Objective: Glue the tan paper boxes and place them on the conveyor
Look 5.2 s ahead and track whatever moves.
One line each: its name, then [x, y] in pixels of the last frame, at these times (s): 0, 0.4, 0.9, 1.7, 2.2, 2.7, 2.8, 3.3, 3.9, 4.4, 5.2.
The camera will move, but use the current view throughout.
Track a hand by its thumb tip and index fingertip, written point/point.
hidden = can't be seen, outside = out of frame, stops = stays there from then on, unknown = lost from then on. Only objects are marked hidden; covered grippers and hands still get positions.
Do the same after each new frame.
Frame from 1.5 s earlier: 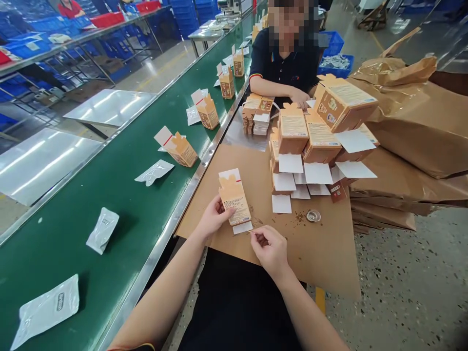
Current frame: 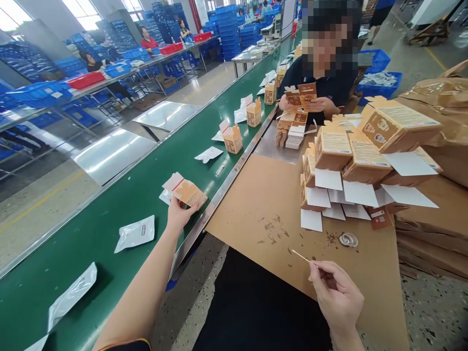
thin glue swab: [301, 256] [320, 257] [362, 272] [383, 250] [359, 247] [295, 247] [305, 253] [314, 269] [316, 262] [344, 267] [363, 245]
tan paper box: [188, 193] [196, 184] [270, 114] stops
tan paper box: hidden hidden hidden [282, 203] [275, 211] [274, 212] [276, 218] [280, 231] [178, 199] [226, 154] [226, 154]
tan paper box: hidden hidden hidden hidden hidden hidden hidden hidden [264, 153] [264, 153] [279, 213]
left hand: [201, 204]/[186, 192] [206, 197]/[186, 184] [301, 140]/[292, 145] [277, 215]/[265, 198] [276, 223]/[263, 208] [277, 228]/[263, 211] [279, 237]/[263, 216] [278, 244]/[262, 226] [195, 207]/[166, 204] [250, 151]/[242, 149] [276, 223]/[265, 208]
right hand: [312, 263]/[311, 270] [330, 265]/[327, 271] [379, 287]/[372, 290] [400, 260]/[391, 266] [360, 251]/[354, 256] [300, 250]/[296, 256] [316, 257]/[310, 263] [328, 277]/[321, 284] [329, 271]/[324, 277] [361, 281]/[355, 287] [366, 247]/[360, 253]

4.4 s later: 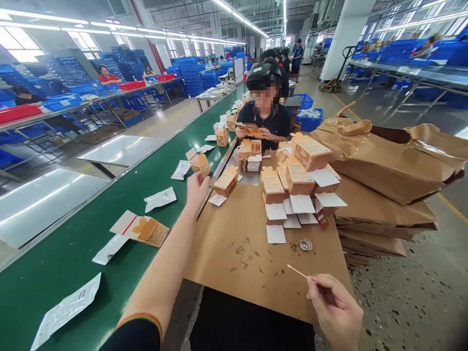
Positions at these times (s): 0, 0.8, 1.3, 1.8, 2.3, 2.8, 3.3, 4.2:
thin glue swab: [298, 272] [313, 247] [261, 267] [284, 277] [279, 277] [292, 276] [315, 271] [254, 257]
tan paper box: [226, 181] [240, 235] [242, 232] [250, 251] [140, 245] [202, 169] stops
tan paper box: hidden hidden hidden hidden hidden [222, 180] [223, 193] [224, 227]
left hand: [212, 181]/[205, 180] [241, 245]/[233, 232] [248, 247]/[236, 234] [255, 269]/[244, 247] [160, 248]/[133, 249] [156, 244]/[121, 244] unknown
right hand: [310, 280]/[308, 287] [314, 248]/[313, 255] [262, 266]/[260, 274] [293, 279]/[289, 288] [289, 280]/[288, 289] [302, 282]/[302, 290] [325, 278]/[324, 284] [264, 258]/[262, 265]

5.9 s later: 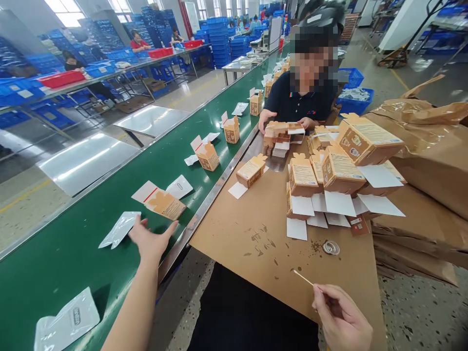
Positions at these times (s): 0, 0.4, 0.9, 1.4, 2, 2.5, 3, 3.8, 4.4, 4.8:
thin glue swab: [304, 279] [332, 268] [339, 253] [272, 259] [295, 271] [304, 277] [294, 275] [330, 287] [346, 257] [324, 258]
tan paper box: [251, 171] [251, 171] [234, 205] [253, 221] [260, 238] [264, 247] [167, 210] [243, 140] stops
tan paper box: hidden hidden hidden hidden hidden hidden [242, 165] [242, 165] [240, 176] [253, 219]
left hand: [176, 223]/[148, 217] [249, 166]/[243, 162] [239, 213]/[236, 202] [261, 230]/[252, 217] [266, 257]/[257, 226] [262, 257]/[254, 234] [186, 208]/[167, 196] [189, 199]/[166, 191] [243, 182]/[237, 181] [259, 235]/[249, 216]
right hand: [316, 290]/[315, 296] [346, 278]/[341, 283] [346, 255]/[341, 261] [274, 259]/[270, 266] [306, 276]/[300, 283] [316, 286]/[310, 292] [306, 284]/[304, 290] [340, 298]/[337, 304] [356, 262]/[348, 267] [330, 263]/[325, 266]

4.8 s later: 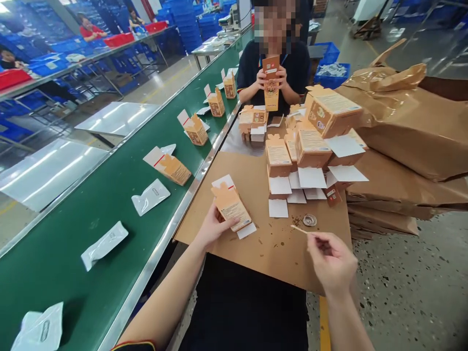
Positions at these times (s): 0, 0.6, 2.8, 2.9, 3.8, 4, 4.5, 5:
thin glue swab: [300, 230] [259, 234] [324, 257] [319, 256] [312, 227] [255, 237] [267, 237] [280, 245]
tan paper box: [232, 206] [233, 210] [180, 140] stops
tan paper box: hidden hidden [241, 153] [241, 153] [227, 205] [233, 206] [238, 215] [247, 222]
left hand: [238, 219]/[230, 203] [242, 228]/[230, 209] [189, 174]/[181, 170] unknown
right hand: [305, 234]/[301, 237] [263, 236]/[260, 242] [336, 270]/[333, 275] [333, 268]/[329, 273] [315, 231]/[313, 235] [259, 238]/[256, 246] [275, 240]/[271, 247] [290, 251]/[285, 257]

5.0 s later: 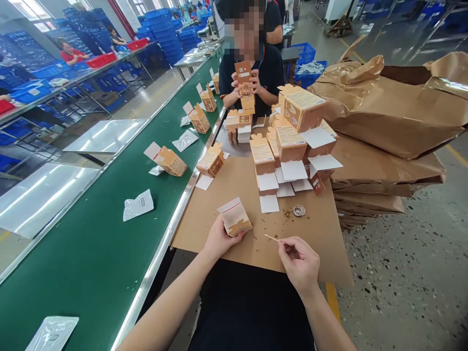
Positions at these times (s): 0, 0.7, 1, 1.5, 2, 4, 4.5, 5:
thin glue swab: [272, 238] [268, 233] [289, 234] [313, 235] [301, 212] hidden hidden [311, 210]
tan paper box: [235, 218] [110, 219] [157, 143] stops
tan paper box: [210, 160] [210, 160] [210, 160] [203, 166] [214, 210] [141, 138] stops
left hand: [245, 234]/[237, 217] [150, 227]/[119, 231] [167, 194]/[157, 189] [205, 168]/[200, 172] [223, 217]/[219, 207] [166, 217]/[151, 216] [208, 155]/[204, 158] unknown
right hand: [281, 241]/[278, 249] [277, 239]/[279, 245] [297, 241]/[300, 246] [324, 243]/[322, 249] [305, 212]/[306, 219] unknown

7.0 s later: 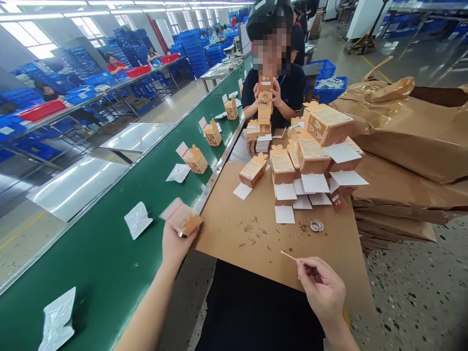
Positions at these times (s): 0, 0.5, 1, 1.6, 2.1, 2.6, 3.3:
thin glue swab: [290, 256] [295, 250] [317, 250] [321, 227] [259, 251] [279, 254] [280, 259]
tan paper box: [253, 170] [253, 170] [249, 188] [243, 216] [244, 218] [245, 231] [170, 223]
right hand: [299, 261]/[296, 268] [303, 256]/[303, 263] [331, 259]/[327, 264] [327, 227]/[325, 235] [260, 251]/[258, 260] [289, 258]/[286, 266] [290, 264]/[289, 273]

